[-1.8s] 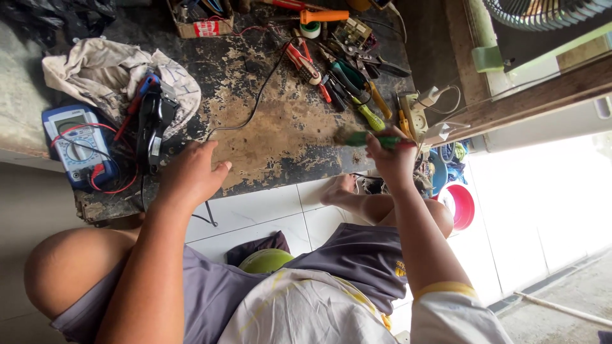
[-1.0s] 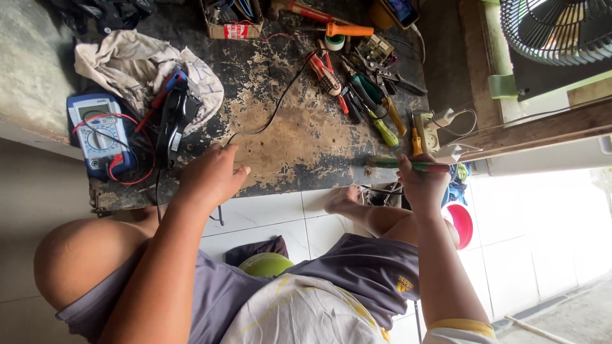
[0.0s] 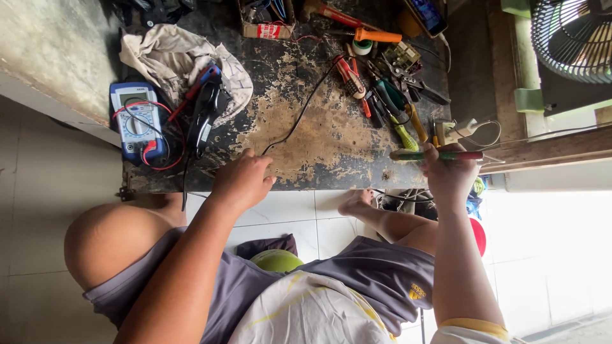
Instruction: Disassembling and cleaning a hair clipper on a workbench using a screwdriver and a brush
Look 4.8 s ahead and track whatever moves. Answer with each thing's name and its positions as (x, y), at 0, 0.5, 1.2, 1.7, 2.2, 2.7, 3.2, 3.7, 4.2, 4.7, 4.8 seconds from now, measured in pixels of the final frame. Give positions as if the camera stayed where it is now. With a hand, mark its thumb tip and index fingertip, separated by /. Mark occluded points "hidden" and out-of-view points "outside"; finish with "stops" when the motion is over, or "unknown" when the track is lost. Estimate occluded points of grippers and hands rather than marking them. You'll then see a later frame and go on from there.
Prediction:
green paintbrush with red handle tip: (430, 156) (422, 146) (407, 144) (409, 152) (421, 152) (424, 148) (413, 146) (412, 144) (369, 152) (359, 151) (362, 151)
black corded hair clipper: (206, 112) (206, 112) (206, 112) (206, 112) (206, 112) (206, 112) (206, 112) (211, 102) (215, 98) (223, 85) (230, 88)
left hand: (270, 176)/(269, 161) (269, 175)/(266, 158) (269, 176)/(265, 156) (268, 177)/(263, 157) (268, 177)/(262, 157) (269, 177)/(266, 158) (276, 182)/(280, 165) (235, 137)/(232, 127) (225, 118)/(197, 101) (228, 102)/(211, 92) (233, 106)/(215, 91)
right hand: (426, 144)/(432, 153) (415, 141)/(424, 142) (403, 138)/(407, 151) (403, 145)/(404, 151) (418, 145)/(417, 148) (420, 140)/(424, 140) (413, 136)/(416, 140) (410, 136)/(417, 140) (372, 165)/(366, 149) (364, 167)/(351, 158) (365, 159)/(354, 147)

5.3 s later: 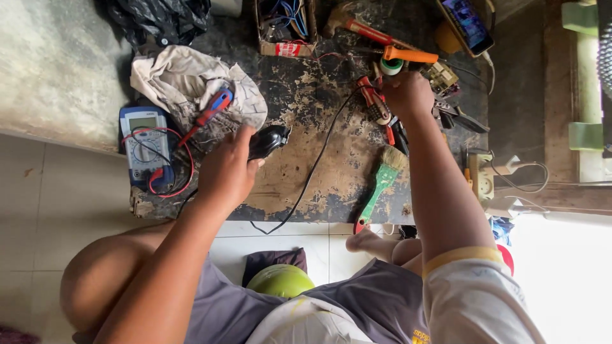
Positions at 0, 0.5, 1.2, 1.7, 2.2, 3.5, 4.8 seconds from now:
black corded hair clipper: (263, 143) (268, 143) (275, 156) (273, 154) (289, 143) (305, 161) (300, 161)
red toothbrush: (384, 110) (368, 46) (327, 150) (334, 146) (358, 138) stops
left hand: (255, 161)/(253, 136) (267, 161)/(257, 139) (271, 173)/(265, 146) (273, 172)/(262, 145) (293, 164)/(279, 133) (283, 130)/(303, 118) (274, 129)/(294, 123)
right hand: (385, 87)/(390, 88) (366, 46)/(372, 46) (323, 149)/(319, 149) (329, 146)/(328, 144) (321, 154)/(318, 144) (297, 186)/(309, 121) (295, 186)/(301, 132)

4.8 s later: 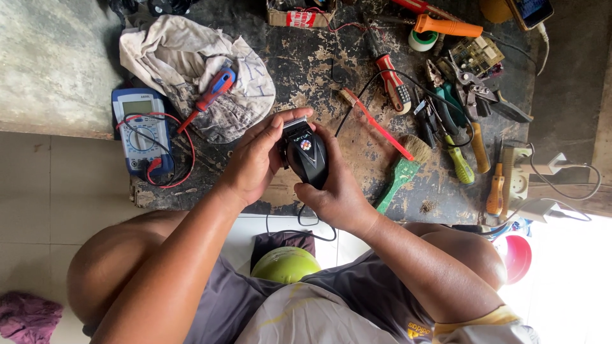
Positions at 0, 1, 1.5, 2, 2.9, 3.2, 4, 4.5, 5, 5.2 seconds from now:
left hand: (278, 118)/(301, 110) (281, 128)/(290, 131) (279, 128)/(288, 130) (279, 128)/(289, 129) (280, 129)/(292, 133) (279, 130)/(290, 133) (279, 135)/(300, 123) stops
right hand: (300, 185)/(308, 123) (301, 192)/(304, 129) (289, 185)/(303, 131) (289, 177)/(307, 125) (286, 178)/(300, 129) (288, 180)/(301, 130) stops

